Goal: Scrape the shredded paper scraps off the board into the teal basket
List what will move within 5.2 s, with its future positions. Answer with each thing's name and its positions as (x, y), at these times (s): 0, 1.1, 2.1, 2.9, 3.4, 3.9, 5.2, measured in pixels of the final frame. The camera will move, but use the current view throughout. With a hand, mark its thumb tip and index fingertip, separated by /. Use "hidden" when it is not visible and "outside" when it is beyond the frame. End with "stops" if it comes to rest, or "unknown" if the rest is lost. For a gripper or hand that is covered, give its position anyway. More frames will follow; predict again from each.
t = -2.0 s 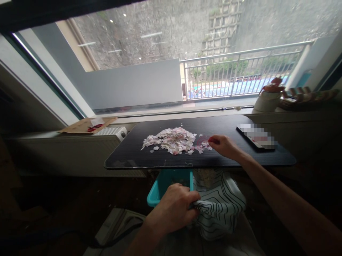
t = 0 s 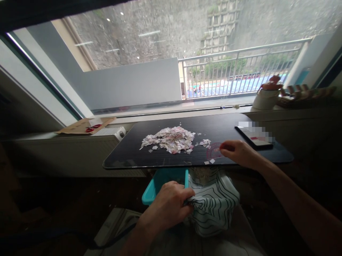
red transparent protractor: (215, 151) (216, 141) (213, 140) (214, 139) (211, 140) (216, 142) (211, 151)
right hand: (221, 150)/(221, 153) (223, 143)/(222, 144) (220, 140)/(218, 142) (219, 140)/(218, 141) (215, 142)/(214, 143) (221, 144)/(220, 145) (217, 150)/(216, 152)

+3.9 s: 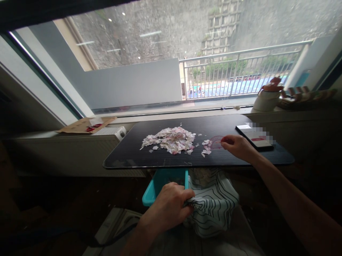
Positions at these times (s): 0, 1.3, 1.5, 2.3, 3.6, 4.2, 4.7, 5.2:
red transparent protractor: (216, 143) (211, 151) (217, 152) (215, 153) (217, 154) (217, 147) (214, 151) (216, 156)
right hand: (221, 144)/(220, 146) (217, 150)/(216, 152) (223, 151)/(223, 154) (221, 153)/(220, 155) (224, 156)/(223, 158) (223, 148)/(222, 149) (222, 153)/(221, 154) (222, 155)/(222, 157)

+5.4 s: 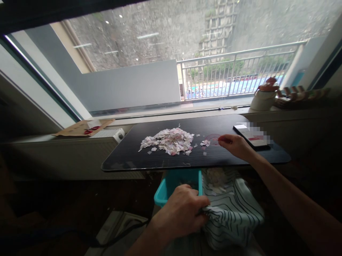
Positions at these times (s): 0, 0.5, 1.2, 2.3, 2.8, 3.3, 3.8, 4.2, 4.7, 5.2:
red transparent protractor: (213, 140) (211, 149) (214, 156) (209, 155) (207, 161) (207, 154) (205, 151) (202, 143) (200, 152) (201, 156)
teal plastic basket: (179, 186) (193, 186) (193, 186) (193, 186) (192, 186) (192, 186) (191, 185) (177, 185) (187, 185) (188, 185)
pale bag with black stripes: (231, 209) (249, 213) (250, 213) (248, 212) (247, 213) (247, 212) (245, 210) (228, 206) (240, 207) (242, 207)
left hand: (206, 218)/(203, 214) (222, 219)/(215, 213) (222, 218)/(215, 213) (221, 219)/(215, 213) (220, 219)/(215, 212) (220, 219)/(213, 212) (217, 218)/(212, 212) (204, 214)/(200, 210) (215, 218)/(208, 212) (217, 217)/(210, 211)
right hand: (219, 143)/(218, 144) (219, 152)/(218, 153) (220, 156)/(220, 158) (216, 155)/(215, 157) (213, 159)/(213, 161) (213, 156)/(212, 158) (212, 152)/(212, 153) (208, 144)/(207, 146) (207, 153)/(206, 154) (209, 158)/(208, 159)

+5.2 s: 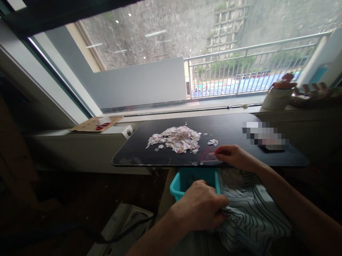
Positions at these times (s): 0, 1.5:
red transparent protractor: (209, 155) (219, 138)
teal plastic basket: (195, 183) (179, 183)
pale bag with black stripes: (252, 210) (229, 206)
left hand: (224, 217)/(217, 211) (202, 215)/(201, 212)
right hand: (216, 157)/(215, 159) (225, 140)/(223, 142)

